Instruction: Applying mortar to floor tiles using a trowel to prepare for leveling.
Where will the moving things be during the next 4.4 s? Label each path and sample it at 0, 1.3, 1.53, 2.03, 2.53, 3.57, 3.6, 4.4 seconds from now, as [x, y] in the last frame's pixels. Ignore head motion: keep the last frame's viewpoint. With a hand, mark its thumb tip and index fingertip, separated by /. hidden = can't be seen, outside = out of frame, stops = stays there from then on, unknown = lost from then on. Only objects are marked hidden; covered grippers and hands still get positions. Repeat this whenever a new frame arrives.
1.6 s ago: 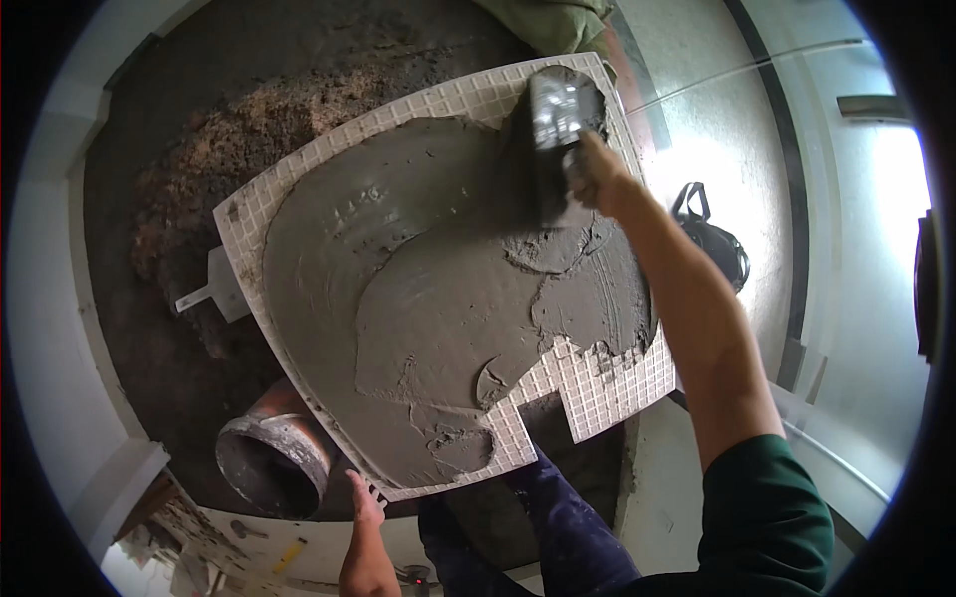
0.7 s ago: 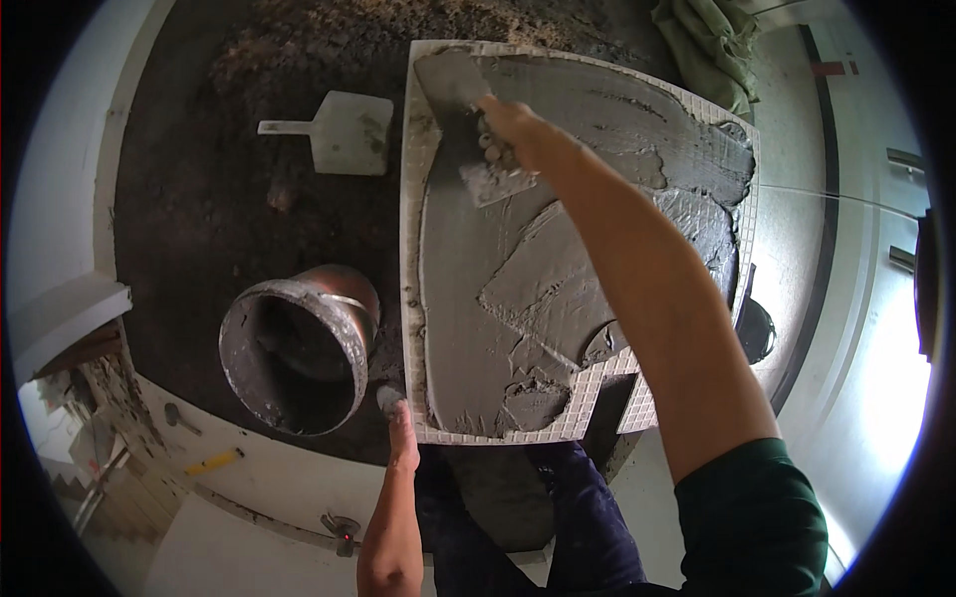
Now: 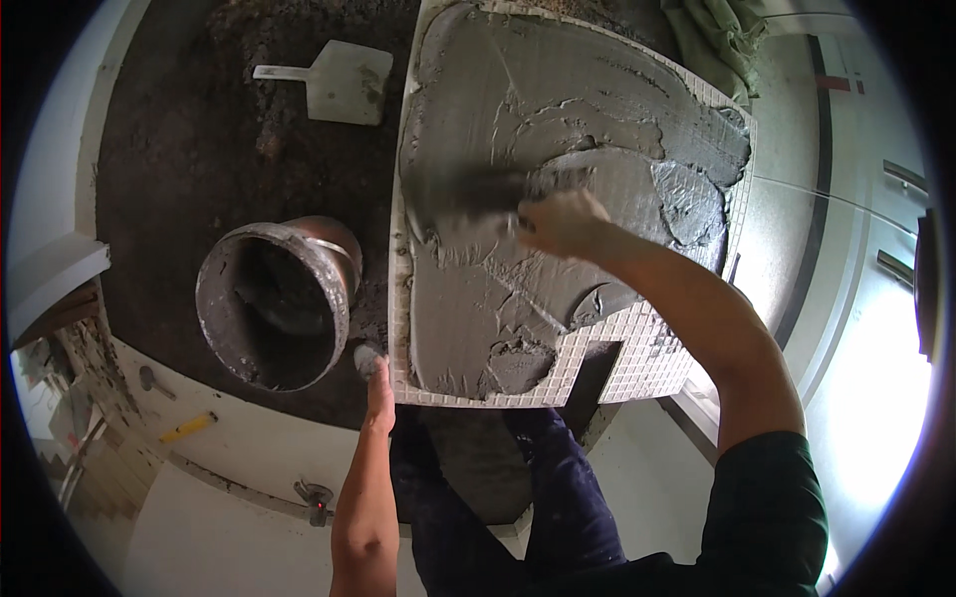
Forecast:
rectangular steel trowel: [500, 199] [513, 84] [496, 51] [440, 45] [557, 70] [675, 74] [661, 81] [723, 104]
left hand: [372, 359]/[383, 355] [388, 360]/[395, 359] [391, 365]/[395, 362] [393, 369]/[395, 363] unknown
right hand: [515, 225]/[531, 219] [520, 84]/[538, 97] [498, 26]/[515, 47] [422, 46]/[436, 42] [563, 82]/[576, 82] [677, 61]/[684, 82] [663, 81]/[669, 95] [720, 103]/[716, 101]

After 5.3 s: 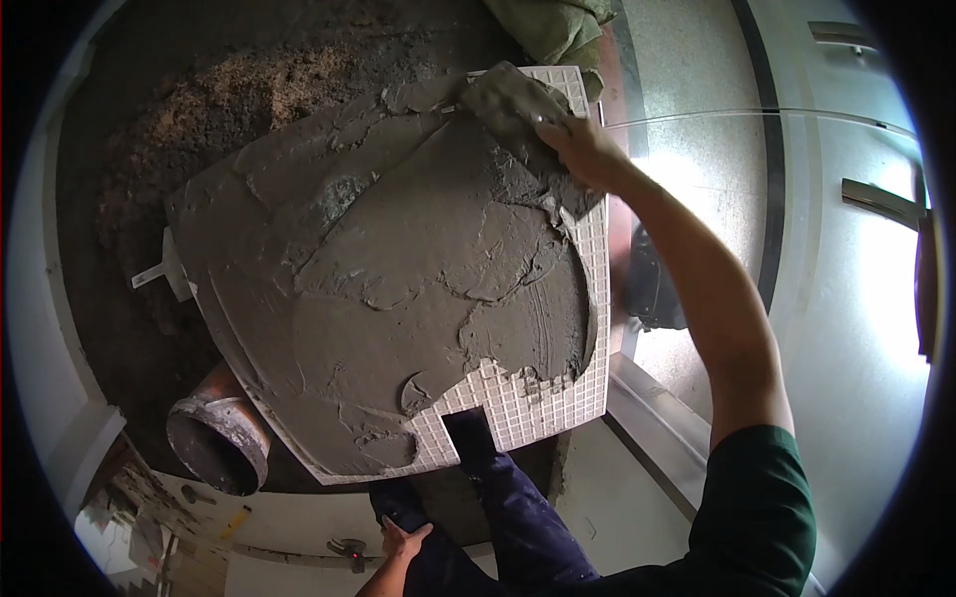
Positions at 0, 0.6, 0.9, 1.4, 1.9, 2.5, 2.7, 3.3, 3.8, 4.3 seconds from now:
rectangular steel trowel: [530, 134] [584, 121] [607, 132] [578, 168] [597, 214] [626, 302] [612, 304] [368, 390] [572, 386] [607, 363]
left hand: [431, 530]/[380, 518] [428, 532]/[376, 520] [427, 531]/[375, 518] [423, 531]/[372, 518] [418, 529]/[369, 516] [413, 528]/[366, 512] [415, 530]/[367, 514] [411, 529]/[367, 513] [393, 528]/[350, 508] [398, 527]/[352, 504]
right hand: [543, 131]/[546, 122] [577, 133]/[590, 142] [612, 121]/[609, 142] [581, 180]/[586, 176] [605, 219]/[608, 229] [626, 309]/[624, 315] [622, 315]/[610, 328] [366, 404]/[380, 388] [582, 385]/[566, 393] [605, 376]/[599, 373]

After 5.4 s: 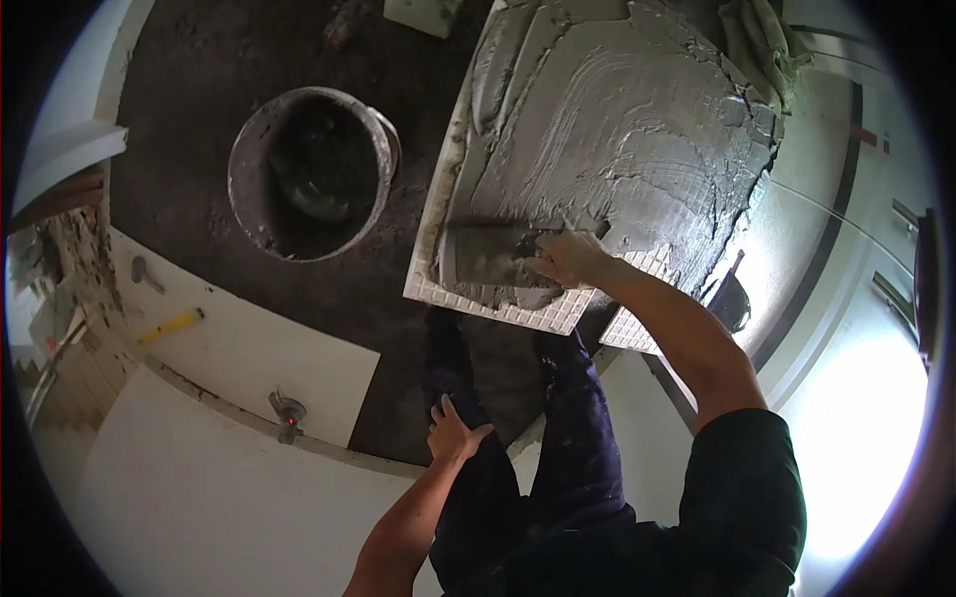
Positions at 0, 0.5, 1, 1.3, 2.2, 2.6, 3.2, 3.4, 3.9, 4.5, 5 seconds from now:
rectangular steel trowel: [511, 257] [513, 136] [446, 230] [431, 258] [555, 62] [553, 76] [468, 301] [457, 317] [487, 343] [572, 267] [572, 295]
left hand: [489, 429]/[440, 397] [487, 432]/[440, 401] [489, 432]/[442, 402] [489, 432]/[442, 402] [494, 430]/[445, 401] [495, 430]/[447, 400] [484, 429]/[438, 395] [465, 429]/[422, 391] [438, 442]/[404, 398] stops
right hand: [529, 260]/[547, 248] [515, 137]/[549, 141] [441, 246]/[470, 234] [437, 287]/[447, 274] [568, 74]/[592, 71] [561, 92]/[575, 83] [473, 329]/[490, 315] [460, 339]/[474, 326] [490, 361]/[506, 354] [582, 282]/[587, 277] [563, 317]/[579, 309]

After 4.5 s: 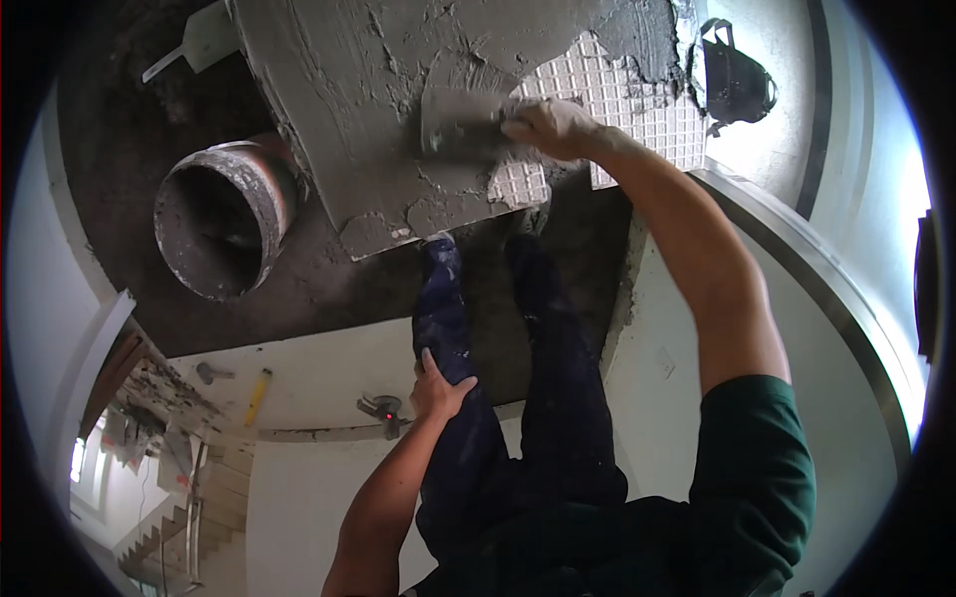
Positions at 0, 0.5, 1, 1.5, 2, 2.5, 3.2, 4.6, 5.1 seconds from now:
rectangular steel trowel: [490, 127] [519, 156] [521, 85] [583, 60] [462, 51] [445, 224] [417, 267] [539, 210] [549, 155]
left hand: [472, 381]/[421, 349] [476, 379]/[424, 348] [476, 378]/[424, 347] [468, 376]/[416, 343] [477, 376]/[423, 345] [492, 376]/[439, 352] [486, 382]/[437, 355] [467, 387]/[416, 353] [477, 382]/[423, 350]
right hand: [508, 135]/[521, 127] [523, 186]/[538, 166] [538, 94]/[545, 113] [574, 83]/[591, 91] [493, 65]/[501, 73] [455, 254]/[473, 236] [419, 298]/[434, 281] [525, 234]/[535, 244] [548, 182]/[553, 191]

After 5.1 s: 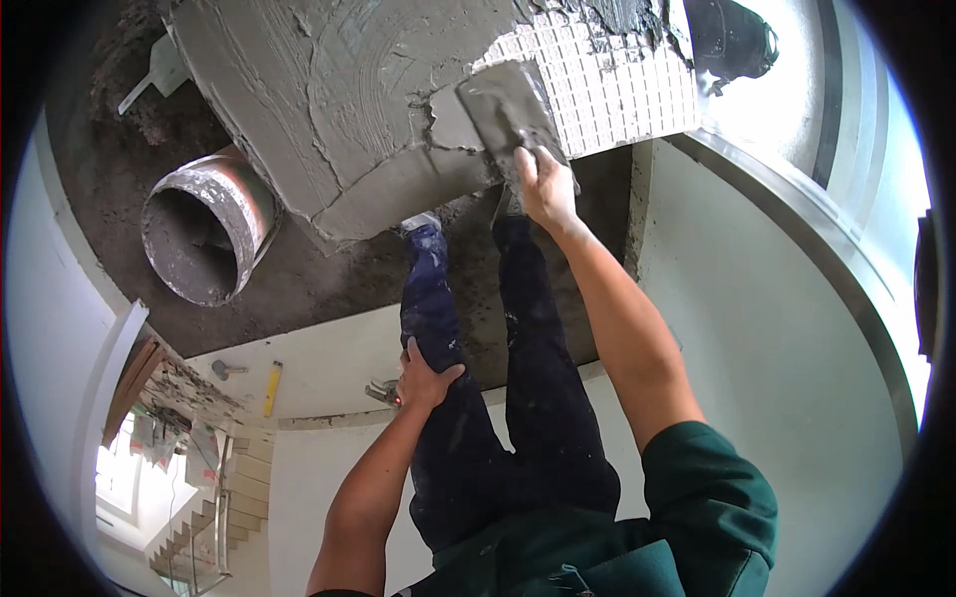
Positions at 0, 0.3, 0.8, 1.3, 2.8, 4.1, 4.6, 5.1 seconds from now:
rectangular steel trowel: [512, 127] [467, 159] [582, 75] [397, 201] [515, 138] [652, 136] [656, 94] [640, 150]
left hand: [460, 371]/[406, 339] [462, 365]/[406, 336] [462, 362]/[407, 331] [414, 365]/[360, 343] [352, 357]/[312, 328] [386, 350]/[336, 317] stops
right hand: [513, 157]/[523, 166] [463, 190]/[475, 161] [589, 79]/[580, 91] [414, 245]/[427, 240] [460, 189]/[479, 193] [649, 153]/[637, 163] [646, 118]/[646, 131] [636, 169]/[626, 180]

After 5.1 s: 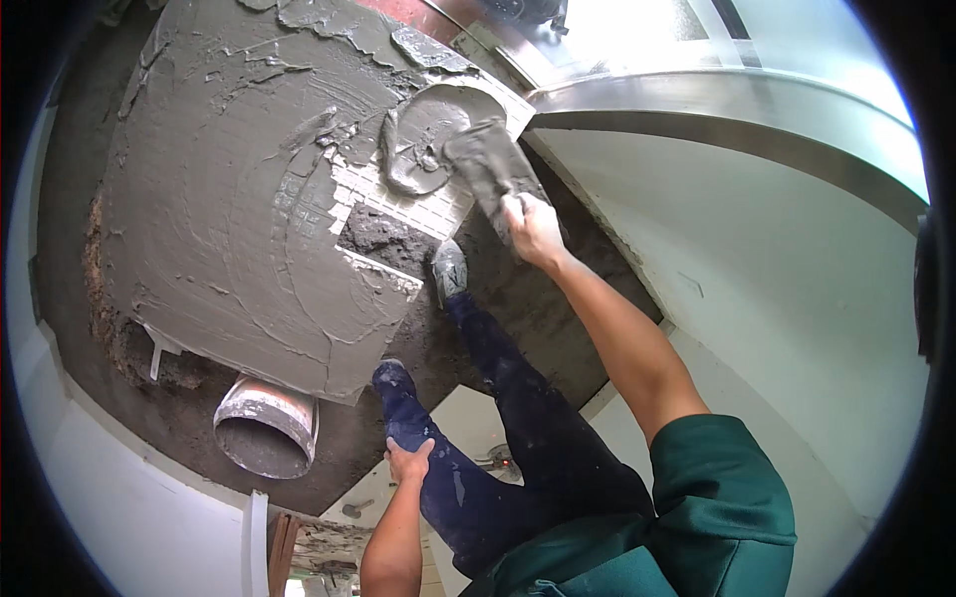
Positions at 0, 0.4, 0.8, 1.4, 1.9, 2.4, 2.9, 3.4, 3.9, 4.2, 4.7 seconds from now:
rectangular steel trowel: [499, 179] [492, 144] [484, 153] [475, 162] [518, 161] [412, 187] [358, 218] [381, 187] [439, 188] [472, 214] [496, 185]
right hand: [504, 202]/[510, 212] [507, 149]/[506, 179] [501, 160]/[492, 185] [499, 185]/[502, 200] [537, 175]/[538, 199] [420, 185]/[435, 191] [372, 221]/[388, 218] [385, 188]/[405, 188] [441, 195]/[465, 196] [484, 217]/[495, 211] [520, 192]/[530, 209]

